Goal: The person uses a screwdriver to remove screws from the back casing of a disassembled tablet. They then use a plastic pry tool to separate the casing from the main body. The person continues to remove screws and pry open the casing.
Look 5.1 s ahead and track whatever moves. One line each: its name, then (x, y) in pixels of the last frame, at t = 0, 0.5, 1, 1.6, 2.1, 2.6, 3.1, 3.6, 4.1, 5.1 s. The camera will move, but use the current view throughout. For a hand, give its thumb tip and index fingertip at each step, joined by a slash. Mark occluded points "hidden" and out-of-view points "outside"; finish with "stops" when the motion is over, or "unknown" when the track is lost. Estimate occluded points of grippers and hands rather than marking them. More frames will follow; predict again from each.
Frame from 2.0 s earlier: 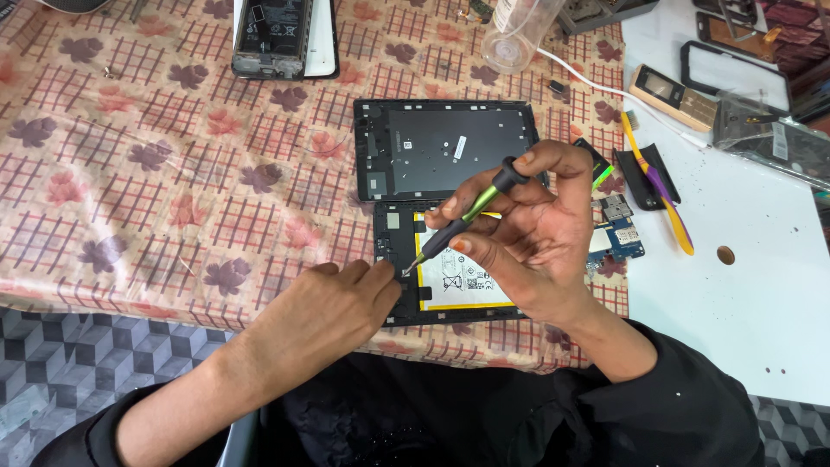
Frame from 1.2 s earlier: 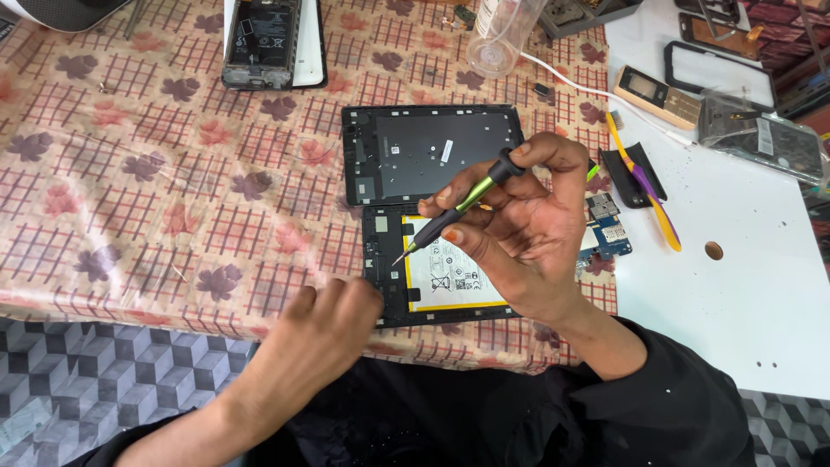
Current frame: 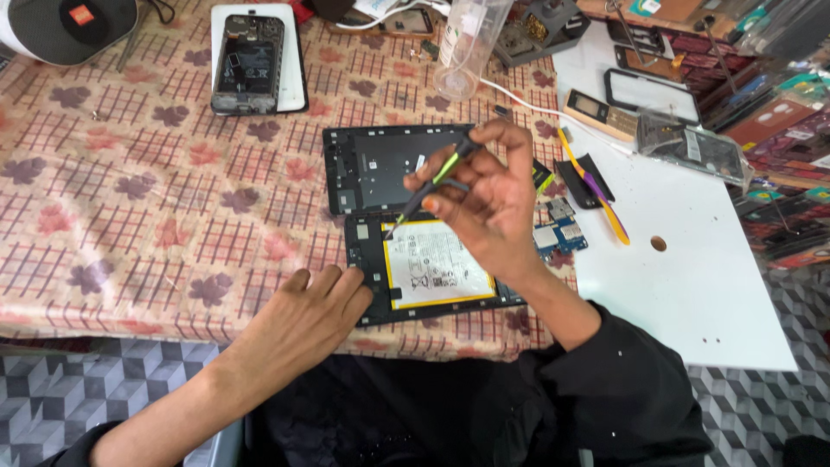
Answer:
black and green screwdriver: (434, 182) (442, 161) (444, 168) (446, 169) (453, 165) (451, 165) (448, 169) (404, 226) (368, 263) (360, 269)
left hand: (344, 323)/(341, 298) (342, 318)/(351, 300) (335, 319)/(348, 302) (327, 316)/(348, 298) (338, 316)/(351, 300) (333, 328)/(341, 300) (379, 338)/(351, 288) (341, 304)/(347, 292) (352, 296)/(347, 285) (350, 299)/(344, 287)
right hand: (428, 200)/(472, 141) (435, 176)/(481, 118) (440, 183)/(483, 119) (441, 183)/(487, 116) (447, 179)/(495, 112) (447, 181)/(494, 114) (442, 188)/(483, 119) (400, 243)/(429, 175) (364, 287)/(378, 231) (362, 292)/(365, 239)

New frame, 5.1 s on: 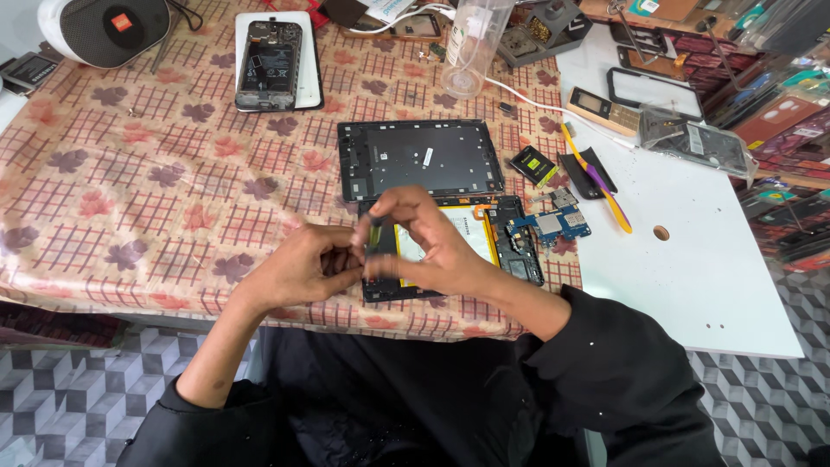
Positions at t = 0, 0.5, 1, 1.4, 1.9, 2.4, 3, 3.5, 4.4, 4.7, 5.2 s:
black and green screwdriver: (372, 240) (381, 234) (397, 214) (405, 205) (416, 209) (397, 234) (390, 257) (394, 264) (393, 257) (392, 258) (394, 248)
left hand: (362, 277)/(356, 266) (356, 287)/(363, 276) (356, 289)/(357, 280) (350, 287)/(358, 268) (389, 176)/(387, 159) (395, 166)/(395, 165) (382, 237)/(391, 215) (382, 263)/(384, 241) (380, 273)/(377, 258) (374, 272)/(374, 264) (376, 295)/(383, 277)
right hand: (374, 263)/(377, 211) (387, 246)/(391, 195) (400, 228)/(416, 170) (407, 216)/(428, 158) (419, 228)/(434, 167) (400, 257)/(402, 200) (390, 278)/(392, 230) (405, 274)/(404, 232) (406, 279)/(397, 227) (401, 273)/(394, 220) (401, 261)/(402, 210)

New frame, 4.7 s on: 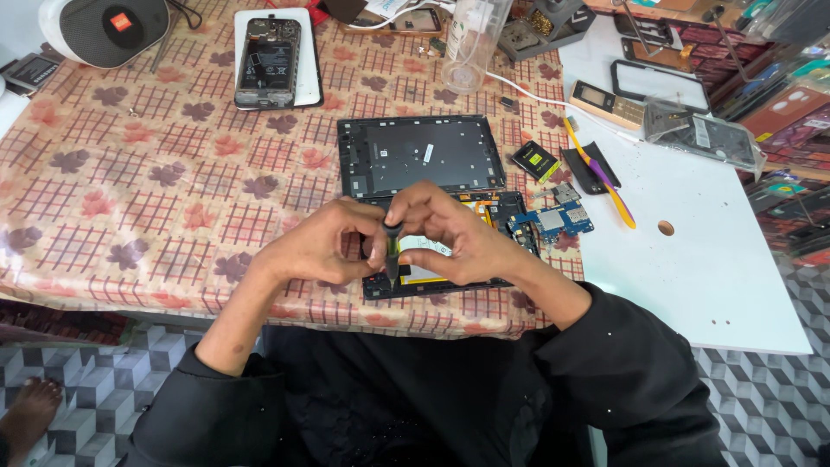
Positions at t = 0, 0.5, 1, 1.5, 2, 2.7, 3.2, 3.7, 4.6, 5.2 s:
black and green screwdriver: (392, 256) (393, 246) (423, 211) (457, 160) (510, 111) (536, 128) (522, 139) stops
yellow and purple toothbrush: (599, 173) (599, 173) (599, 173) (599, 173) (599, 173) (599, 173) (599, 173) (596, 170) (575, 124) (451, 231)
narrow black plastic inner cover: (368, 250) (368, 250) (368, 250) (368, 250) (368, 250) (368, 250) (368, 250) (368, 250) (380, 256) (302, 159)
left hand: (374, 270)/(374, 262) (376, 293)/(383, 274) (386, 297)/(385, 287) (389, 311)/(387, 275) (415, 148)/(414, 133) (403, 136)/(403, 120) (367, 289)/(387, 209) (375, 297)/(390, 196) (379, 290)/(381, 214) (265, 106)/(284, 106)
right hand: (400, 271)/(392, 218) (400, 258)/(401, 207) (427, 221)/(447, 162) (455, 173)/(501, 108) (496, 111)/(542, 56) (541, 145)/(519, 98) (517, 148)/(502, 103) (576, 184)/(588, 162) (585, 137)/(572, 117) (473, 231)/(451, 215)

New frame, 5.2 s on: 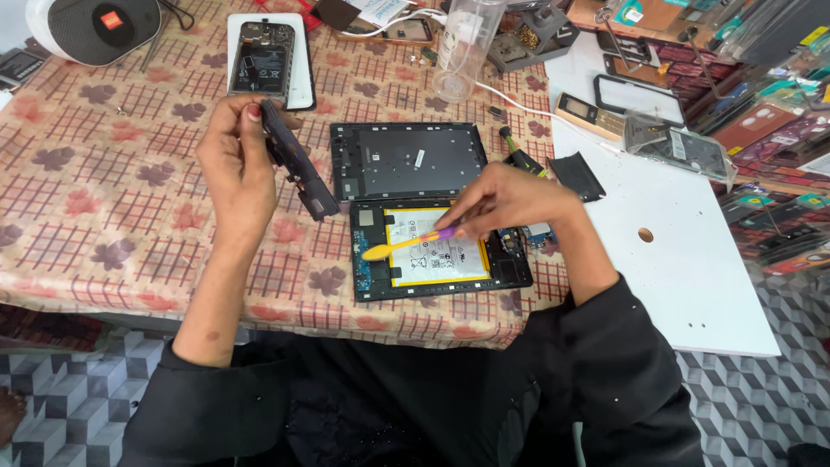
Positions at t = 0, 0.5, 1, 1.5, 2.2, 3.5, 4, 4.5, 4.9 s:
yellow and purple toothbrush: (444, 233) (434, 246) (434, 252) (417, 217) (424, 231) (424, 218) (429, 217) (501, 130) (543, 98)
narrow black plastic inner cover: (297, 161) (330, 195) (331, 203) (342, 211) (323, 209) (320, 213) (323, 186) (342, 209) (370, 252)
left hand: (262, 108)/(280, 108) (311, 149)/(324, 145) (321, 156)/(332, 145) (336, 168)/(349, 164) (328, 158)/(341, 159) (330, 172)/(332, 162) (326, 155)/(318, 141) (357, 210)/(359, 209) (367, 311)/(366, 292)
right hand: (463, 235)/(442, 219) (454, 243)/(431, 229) (452, 243)/(431, 230) (436, 215)/(419, 200) (445, 237)/(425, 227) (448, 231)/(427, 219) (452, 228)/(432, 214) (521, 148)/(508, 123) (551, 109)/(545, 89)

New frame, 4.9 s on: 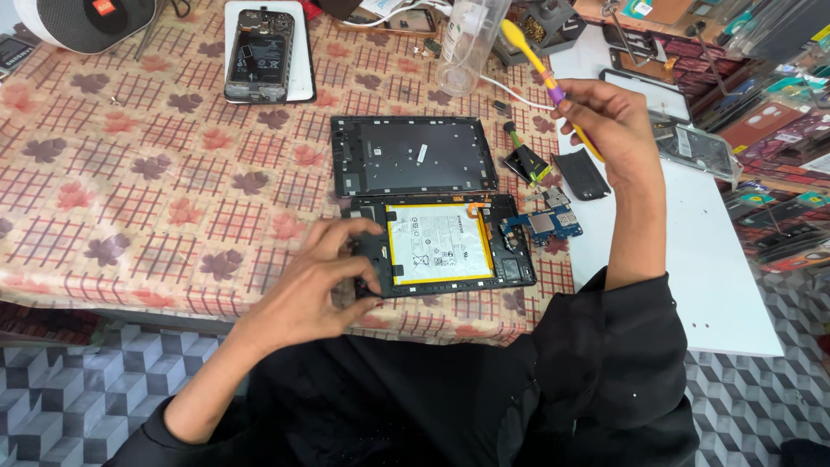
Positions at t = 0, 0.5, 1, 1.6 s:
yellow and purple toothbrush: (555, 92) (568, 142) (568, 152) (567, 152)
left hand: (368, 311)/(367, 291) (380, 300)/(390, 213) (385, 298)/(378, 191) (385, 312)/(386, 190)
right hand: (559, 104)/(553, 84) (570, 146)/(559, 129) (570, 160)/(563, 145) (566, 159)/(562, 142)

